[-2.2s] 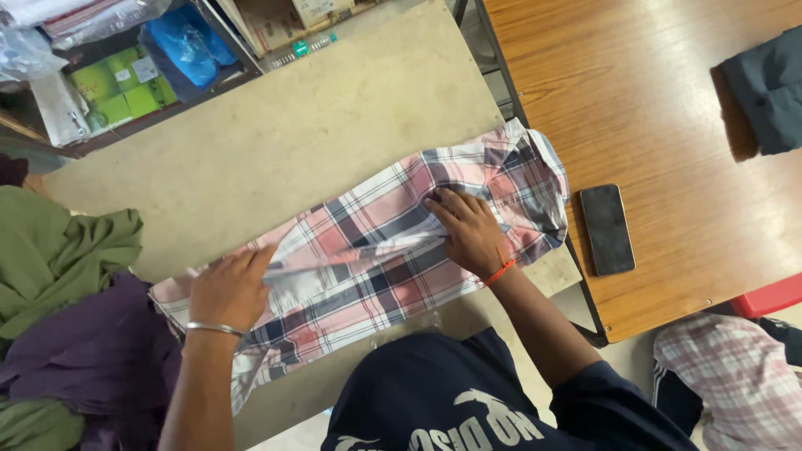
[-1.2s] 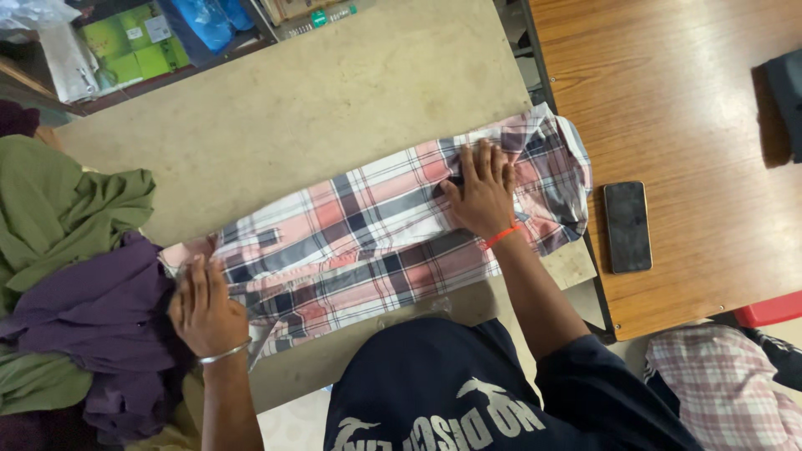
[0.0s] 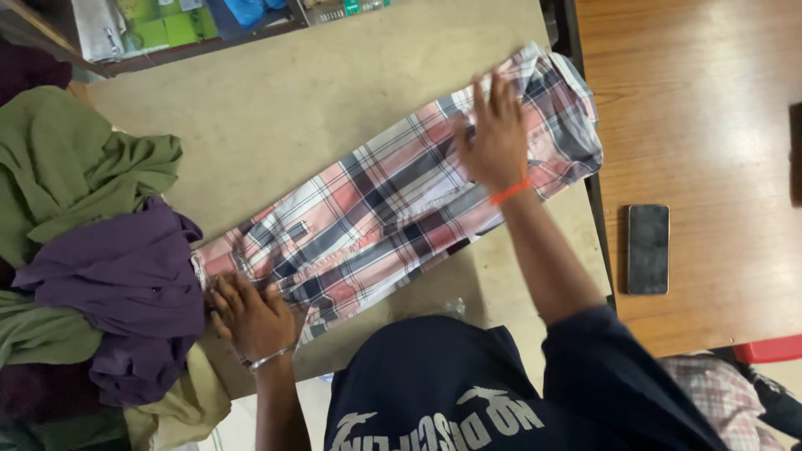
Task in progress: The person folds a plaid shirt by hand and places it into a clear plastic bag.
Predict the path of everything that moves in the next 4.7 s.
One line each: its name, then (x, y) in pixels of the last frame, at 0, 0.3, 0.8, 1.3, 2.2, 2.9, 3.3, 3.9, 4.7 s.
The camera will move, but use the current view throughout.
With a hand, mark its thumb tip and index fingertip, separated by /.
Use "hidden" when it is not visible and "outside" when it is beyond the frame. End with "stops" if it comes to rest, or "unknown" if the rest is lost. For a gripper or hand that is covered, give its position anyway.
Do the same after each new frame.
pink, white and navy plaid shirt: (395, 203) (402, 210) (401, 205) (398, 211) (396, 210) (402, 204) (448, 171) (437, 168) (426, 160)
left hand: (275, 289)/(235, 272) (269, 294)/(229, 281) (252, 317)/(221, 310) (235, 310)/(199, 310) (230, 298)/(211, 300) (293, 226)/(272, 208) (477, 229)/(450, 177) (357, 217)/(325, 186) (369, 208)/(344, 190)
right hand: (457, 116)/(484, 74) (454, 168)/(471, 125) (461, 183)/(478, 143) (459, 183)/(476, 144) (459, 182)/(476, 144) (455, 182)/(473, 144) (458, 184)/(472, 145) (445, 168)/(445, 131) (463, 205)/(488, 193)

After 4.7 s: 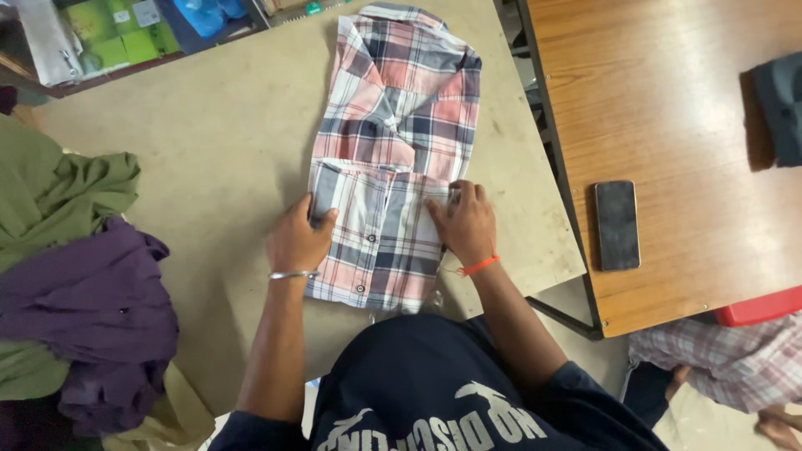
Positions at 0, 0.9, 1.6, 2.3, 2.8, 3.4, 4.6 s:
pink, white and navy plaid shirt: (391, 160) (392, 161) (387, 155) (391, 162) (371, 162) stops
left hand: (338, 214)/(312, 197) (337, 208)/(323, 197) (334, 203)/(328, 195) (332, 197)/(331, 187) (327, 217)/(315, 217) (368, 199)/(334, 164) (346, 308)/(349, 282)
right hand: (433, 203)/(457, 188) (436, 213)/(452, 173) (446, 205)/(450, 168) (444, 189)/(460, 155) (435, 168)/(437, 136) (392, 174)/(402, 136) (445, 285)/(425, 269)

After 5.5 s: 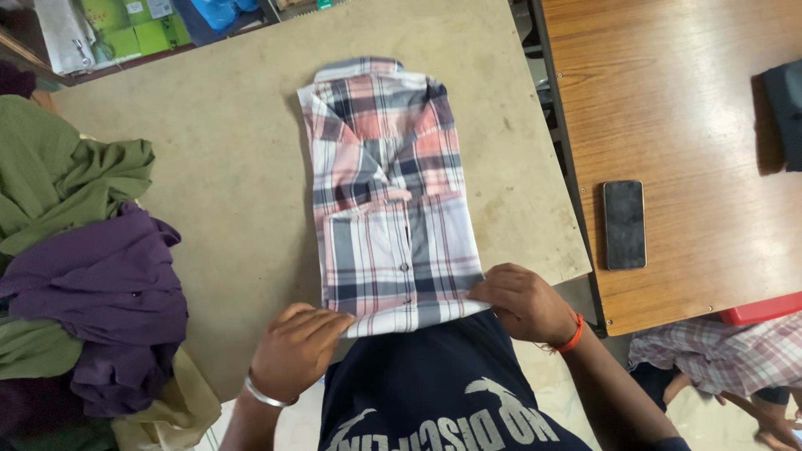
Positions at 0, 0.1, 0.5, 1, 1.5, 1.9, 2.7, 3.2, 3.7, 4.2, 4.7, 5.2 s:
pink, white and navy plaid shirt: (391, 198) (392, 208) (391, 176) (388, 167) (386, 163) (389, 178) (390, 123) (395, 202) (382, 179) (371, 203) (375, 201) (379, 208)
left hand: (333, 329)/(346, 315) (331, 332)/(341, 316) (320, 176)/(320, 160) (318, 110)/(315, 112) (366, 125)/(334, 83) (363, 129)/(339, 93) (333, 152)/(330, 131) (279, 257)/(280, 246) (276, 258)/(275, 253) (311, 238)/(296, 218) (372, 238)/(344, 203) (354, 256)/(320, 225)
right hand: (492, 298)/(470, 294) (497, 302)/(473, 295) (479, 172)/(470, 159) (445, 92)/(448, 89) (380, 152)/(394, 106) (395, 131)/(409, 78) (442, 142)/(438, 125) (425, 265)/(416, 242) (388, 203)/(387, 159) (408, 245)/(420, 198) (401, 233)/(412, 191) (408, 251)/(411, 210)

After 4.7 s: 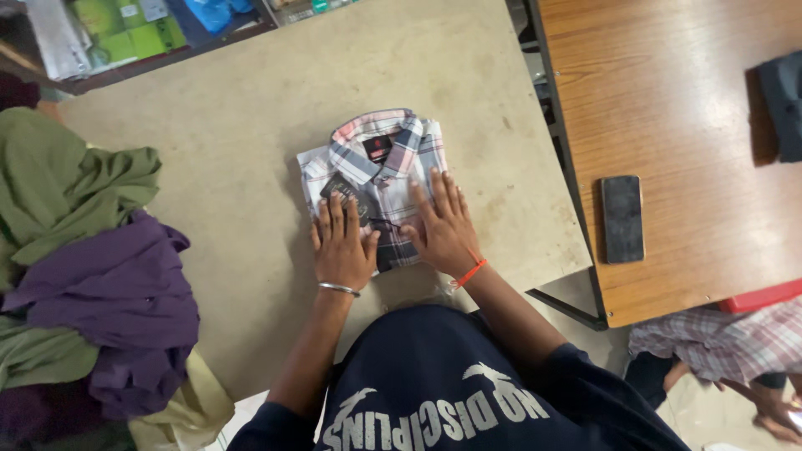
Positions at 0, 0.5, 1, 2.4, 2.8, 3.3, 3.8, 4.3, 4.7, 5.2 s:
pink, white and navy plaid shirt: (378, 194) (380, 205) (354, 207) stops
clear plastic bag: (420, 293) (420, 293) (413, 291) (421, 299) (403, 263) (300, 241) (247, 272) (296, 295) (341, 272) (314, 256)
left hand: (376, 231)/(349, 196) (359, 249)/(325, 218) (360, 297)/(352, 272) (345, 333)/(349, 289) (412, 317)/(393, 289) (332, 301)/(330, 291) (280, 307)/(276, 287) (308, 304)/(313, 290) (162, 335)/(222, 284) (224, 305)/(190, 273)
right hand: (406, 225)/(416, 182) (413, 242)/(416, 201) (446, 294)/(448, 276) (456, 254)/(458, 252) (448, 216)/(449, 202) (440, 298)/(422, 257) (419, 272)/(400, 223) (418, 249)/(450, 180) (439, 237)/(477, 169) (436, 214)/(478, 153)

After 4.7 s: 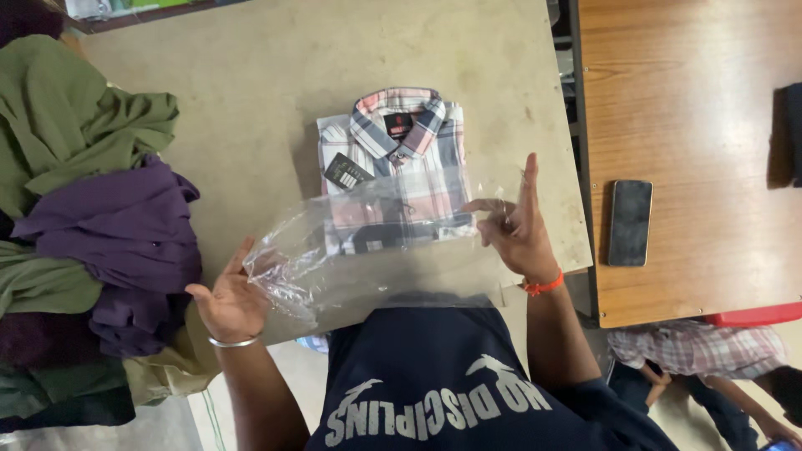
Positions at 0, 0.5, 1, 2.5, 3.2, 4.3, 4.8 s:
clear plastic bag: (382, 244) (356, 225) (373, 213) (341, 218) (343, 215) (336, 218) (338, 232)
left hand: (196, 286)/(255, 242) (259, 263)/(228, 227) (259, 249)/(262, 245) (242, 229)/(238, 219) (235, 232)/(234, 225) (232, 239)/(240, 245) (208, 201)/(228, 205)
right hand: (485, 222)/(538, 157) (485, 199)/(536, 142) (475, 211)/(512, 159) (437, 241)/(451, 196) (460, 220)/(453, 213) (460, 211)/(459, 188) (454, 213)/(447, 196)

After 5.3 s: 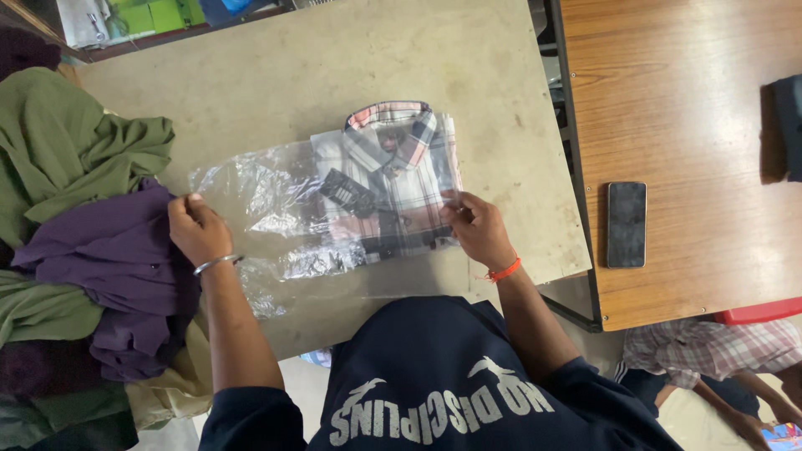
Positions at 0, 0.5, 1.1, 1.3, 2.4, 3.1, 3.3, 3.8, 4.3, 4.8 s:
pink, white and navy plaid shirt: (387, 183) (385, 182) (418, 186) (473, 189) (522, 121) (506, 185) (492, 189) (474, 182) (474, 183) (466, 181)
clear plastic bag: (323, 228) (316, 234) (327, 241) (324, 240) (310, 227) (313, 223) (312, 227) (309, 226) (306, 231) (299, 227)
left hand: (194, 195)/(198, 201) (186, 207)/(182, 209) (299, 251)/(267, 214) (328, 229)/(288, 195) (400, 222)/(371, 180) (367, 213)/(361, 181) (366, 213)/(361, 181) (366, 217)/(361, 185) (363, 218)/(357, 186) (355, 218)/(353, 186)
right hand: (449, 210)/(447, 197) (440, 178)/(461, 163) (472, 186)/(472, 175) (523, 194)/(521, 184) (557, 174)/(567, 166) (532, 228)/(544, 219) (512, 227)/(521, 215) (489, 241)/(486, 240) (463, 254)/(444, 243) (435, 240)/(424, 230)

